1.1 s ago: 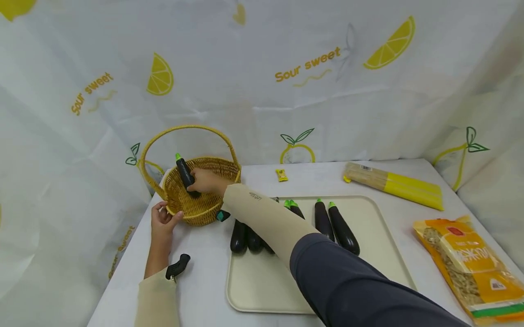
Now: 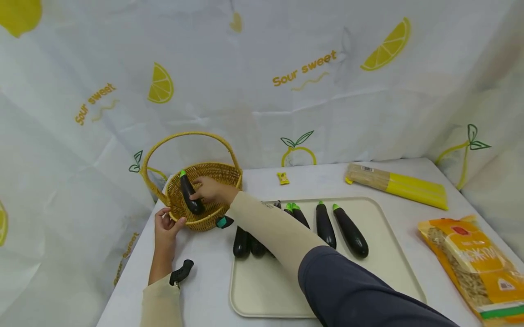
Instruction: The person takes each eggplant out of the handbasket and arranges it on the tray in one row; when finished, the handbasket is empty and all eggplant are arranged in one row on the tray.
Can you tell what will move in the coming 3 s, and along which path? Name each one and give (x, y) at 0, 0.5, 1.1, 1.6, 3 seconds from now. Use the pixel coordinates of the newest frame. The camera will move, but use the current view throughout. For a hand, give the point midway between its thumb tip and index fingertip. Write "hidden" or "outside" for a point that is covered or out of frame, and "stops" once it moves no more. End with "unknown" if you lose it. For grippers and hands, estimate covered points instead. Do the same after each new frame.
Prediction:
dark purple eggplant with green stem: (191, 193) (221, 181) (281, 182) (338, 189) (355, 227)
right hand: (195, 191) (226, 179) (288, 182) (346, 188) (360, 221)

